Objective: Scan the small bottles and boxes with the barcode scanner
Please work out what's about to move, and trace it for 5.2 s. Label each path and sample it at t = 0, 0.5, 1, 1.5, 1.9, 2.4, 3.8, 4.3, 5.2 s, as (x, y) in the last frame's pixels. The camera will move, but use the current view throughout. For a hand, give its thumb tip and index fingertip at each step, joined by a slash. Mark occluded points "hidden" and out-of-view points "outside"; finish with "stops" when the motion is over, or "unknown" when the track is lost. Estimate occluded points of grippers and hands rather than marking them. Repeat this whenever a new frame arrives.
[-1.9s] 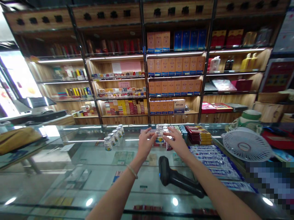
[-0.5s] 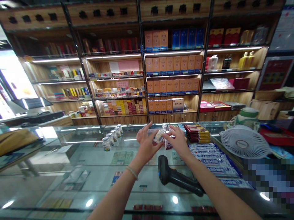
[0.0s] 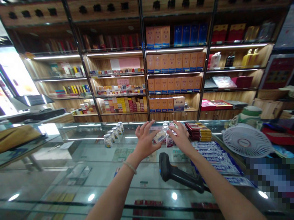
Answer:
small white bottle with yellow label: (159, 136) (159, 133) (155, 132) (155, 132) (155, 132) (155, 132) (153, 129) (162, 126) (157, 129)
black barcode scanner: (177, 174) (177, 174) (177, 174) (170, 169) (179, 173) (176, 172) (174, 179) stops
left hand: (160, 142)/(161, 132) (156, 138)/(156, 130) (154, 137)/(152, 129) (154, 137)/(152, 130) (153, 137)/(151, 129) (153, 136)/(151, 129) (152, 135)/(148, 128) (154, 132)/(155, 129) (156, 134)/(154, 131)
right hand: (167, 131)/(166, 130) (168, 130)/(168, 131) (171, 162)/(170, 145) (174, 176)/(171, 167) (176, 178)/(176, 163) (180, 177)/(176, 164) (156, 130)/(159, 133) (164, 128)/(164, 129) (161, 131)/(160, 130)

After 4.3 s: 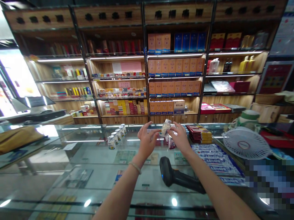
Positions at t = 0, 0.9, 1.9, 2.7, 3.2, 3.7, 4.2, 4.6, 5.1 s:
small white bottle with yellow label: (166, 128) (160, 130) (108, 131) (106, 152) (107, 151) (108, 150) (107, 147) stops
left hand: (158, 133)/(159, 131) (160, 135)/(157, 133) (104, 139)/(102, 137) (103, 158)/(102, 157) (105, 156)/(104, 154) (106, 155)/(105, 153) (101, 151)/(92, 140) (109, 137)/(101, 126) (134, 130)/(128, 121)
right hand: (168, 129)/(167, 131) (165, 132)/(164, 131) (110, 136)/(110, 135) (108, 154)/(108, 155) (110, 152)/(110, 154) (111, 152)/(111, 153) (111, 152)/(114, 140) (116, 141)/(120, 129) (145, 134)/(146, 123)

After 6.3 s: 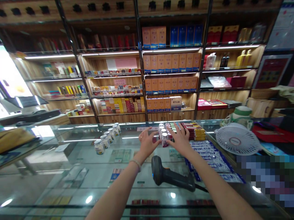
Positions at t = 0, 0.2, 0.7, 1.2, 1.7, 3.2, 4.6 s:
small white bottle with pink label: (165, 140) (165, 140) (164, 141) (161, 141) (160, 141) (160, 138) (159, 137)
left hand: (160, 140)/(158, 133) (163, 144)/(161, 137) (161, 144)/(161, 141) (159, 145)/(157, 142) (158, 144)/(158, 143) (155, 136)/(159, 136) (157, 143)/(154, 133)
right hand: (168, 139)/(167, 128) (169, 141)/(167, 130) (168, 141)/(165, 135) (165, 145)/(164, 139) (165, 144)/(163, 143) (162, 140)/(166, 135) (170, 133)/(169, 135)

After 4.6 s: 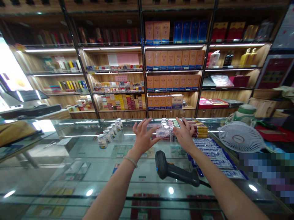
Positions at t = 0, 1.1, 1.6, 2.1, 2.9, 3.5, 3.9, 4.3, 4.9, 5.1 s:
black barcode scanner: (173, 170) (173, 170) (172, 160) (173, 155) (170, 158) (168, 166) (172, 171) stops
small white bottle with pink label: (163, 133) (158, 131) (156, 130) (155, 129) (155, 129) (155, 129) (155, 128) (154, 126) (157, 126) (159, 125)
left hand: (160, 138)/(158, 129) (157, 136)/(154, 127) (155, 134)/(153, 126) (153, 133)/(151, 126) (153, 133)/(150, 125) (153, 133)/(151, 125) (153, 133)/(151, 125) (151, 131)/(148, 124) (156, 132)/(151, 125) (157, 132)/(153, 125)
right hand: (174, 128)/(171, 131) (168, 178)/(168, 158) (175, 168)/(172, 157) (175, 165)/(175, 156) (173, 162)/(173, 156) (167, 173)/(169, 162) (168, 148)/(170, 139) (161, 126)/(163, 127) (161, 125)/(162, 126) (163, 124)/(164, 124)

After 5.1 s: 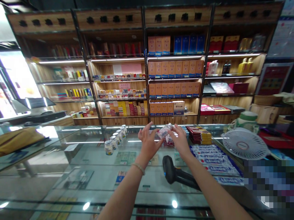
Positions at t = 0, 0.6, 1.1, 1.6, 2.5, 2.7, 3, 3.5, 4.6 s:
small white bottle with pink label: (164, 131) (166, 130) (165, 131) (164, 134) (132, 133) (127, 137) (123, 144) (123, 149) (127, 141)
left hand: (163, 138)/(160, 131) (164, 136)/(162, 133) (163, 136)/(162, 134) (164, 137)/(161, 132) (129, 134)/(129, 131) (124, 138)/(123, 137) (120, 145)/(119, 145) (119, 151)/(120, 149) (121, 143)/(125, 137)
right hand: (169, 131)/(169, 130) (169, 131)/(168, 129) (170, 131)/(167, 129) (169, 132)/(168, 131) (135, 132)/(136, 132) (130, 136)/(129, 136) (126, 143)/(126, 143) (126, 148)/(126, 148) (132, 145)/(130, 136)

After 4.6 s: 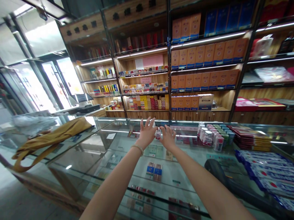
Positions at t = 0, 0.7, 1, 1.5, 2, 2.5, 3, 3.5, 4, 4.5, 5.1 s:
small white bottle with pink label: (158, 133) (158, 127) (158, 125) stops
small white bottle with pink label: (208, 138) (208, 138) (208, 138) (208, 138) (208, 138) (208, 138) (208, 138) (208, 138) (207, 135) (199, 135) (190, 133)
left hand: (153, 135)/(157, 130) (154, 130)/(159, 123) (154, 128)/(158, 122) (157, 129)/(158, 118) (158, 125)/(158, 116) (167, 123)/(166, 114) (187, 125)/(183, 116) (199, 132)/(196, 122) (200, 135)/(197, 126) (195, 137)/(192, 130) (188, 136)/(186, 135)
right hand: (163, 138)/(160, 128) (163, 130)/(161, 122) (162, 129)/(161, 121) (160, 128)/(161, 118) (162, 128)/(161, 119) (173, 127)/(172, 118) (195, 127)/(195, 117) (206, 133)/(208, 124) (207, 131)/(209, 130) (200, 128)/(201, 128) (196, 129)/(195, 124)

